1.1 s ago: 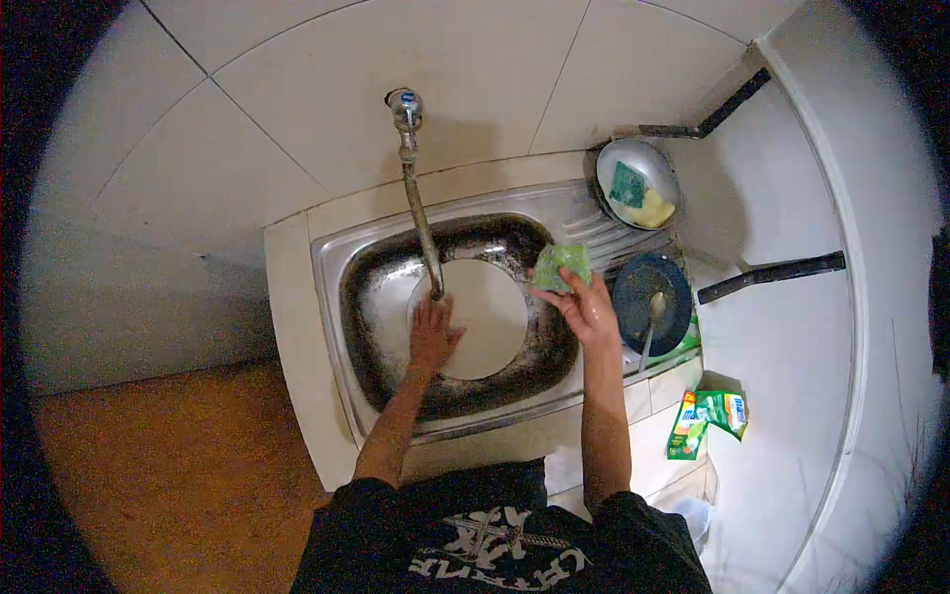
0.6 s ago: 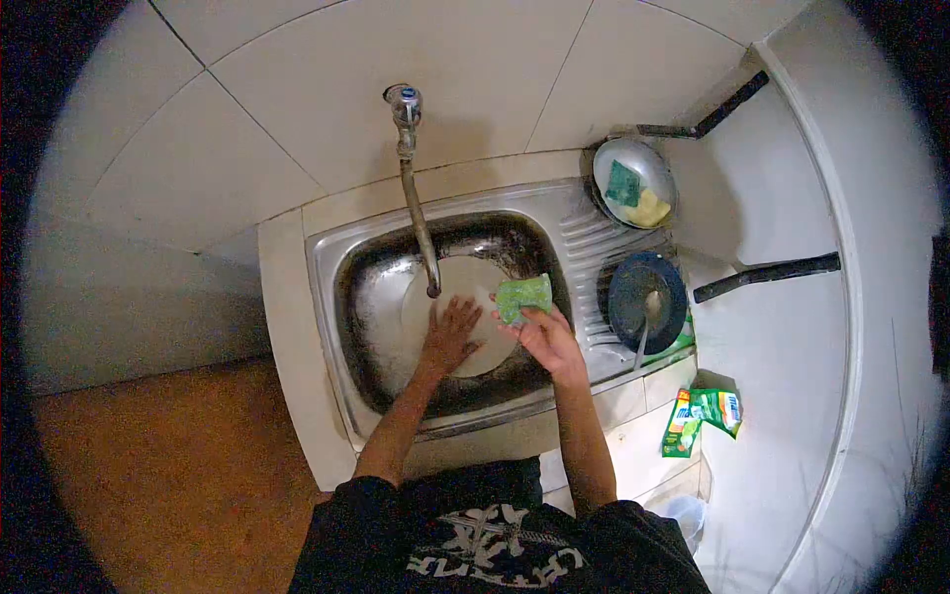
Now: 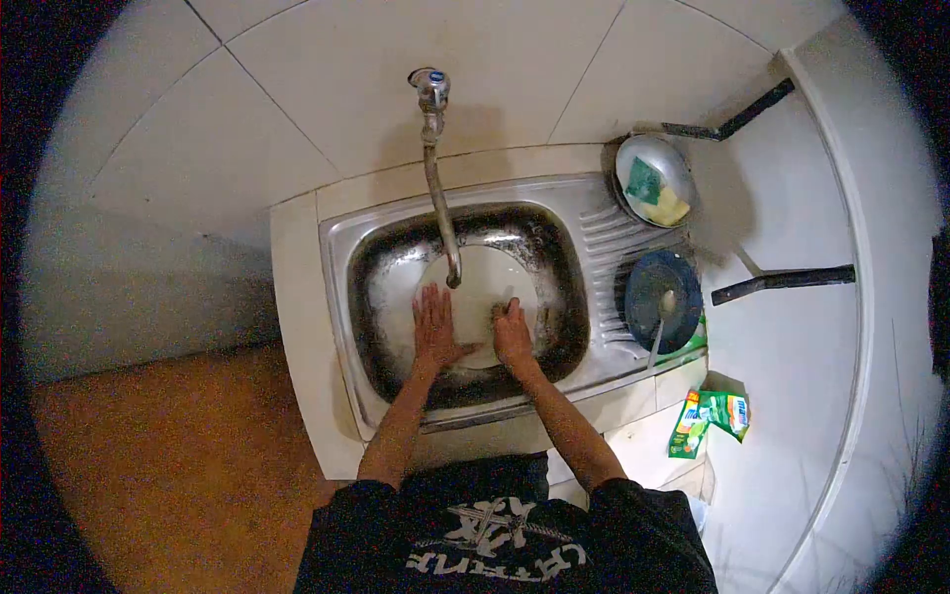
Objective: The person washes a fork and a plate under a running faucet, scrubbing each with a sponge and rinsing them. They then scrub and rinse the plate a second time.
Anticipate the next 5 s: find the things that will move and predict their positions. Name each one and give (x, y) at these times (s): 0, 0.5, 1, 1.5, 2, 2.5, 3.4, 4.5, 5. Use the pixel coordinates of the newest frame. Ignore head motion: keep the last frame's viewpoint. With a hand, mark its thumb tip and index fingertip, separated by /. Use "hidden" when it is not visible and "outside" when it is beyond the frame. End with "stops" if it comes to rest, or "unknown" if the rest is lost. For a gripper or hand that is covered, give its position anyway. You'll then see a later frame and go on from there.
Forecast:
green sponge: (506, 310) (487, 296) (470, 308) (478, 316) (485, 317) (488, 308) (458, 297) (472, 303) (461, 281)
left hand: (477, 343)/(443, 289) (478, 347)/(444, 290) (471, 335)/(443, 287) (474, 343)/(442, 290) (464, 329)/(442, 286) (475, 346)/(435, 287) (467, 348)/(436, 289) (474, 347)/(435, 286) (464, 348)/(430, 287)
right hand: (500, 323)/(502, 312) (487, 309)/(486, 297) (473, 317)/(474, 312) (485, 320)/(485, 315) (487, 325)/(482, 316) (484, 319)/(483, 309) (460, 306)/(459, 290) (473, 309)/(467, 294) (467, 290)/(464, 281)

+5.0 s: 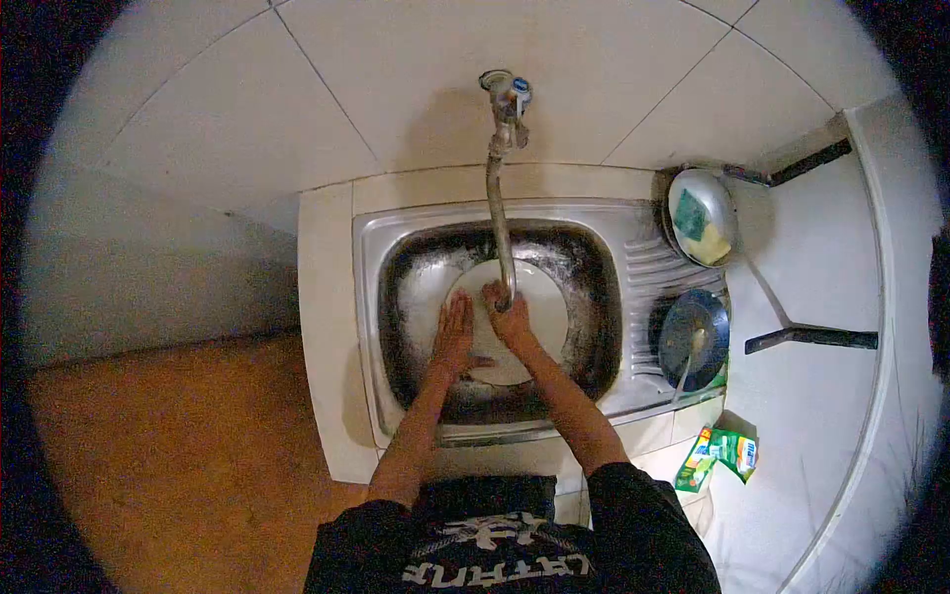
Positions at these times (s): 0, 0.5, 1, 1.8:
green sponge: (494, 293) (494, 281) (505, 269) (472, 286)
left hand: (492, 364)/(465, 298) (476, 366)/(455, 304) (472, 359)/(451, 301) (472, 356)/(443, 311)
right hand: (500, 302)/(497, 293) (485, 294)/(484, 284) (493, 284)/(495, 275) (474, 291)/(467, 282)

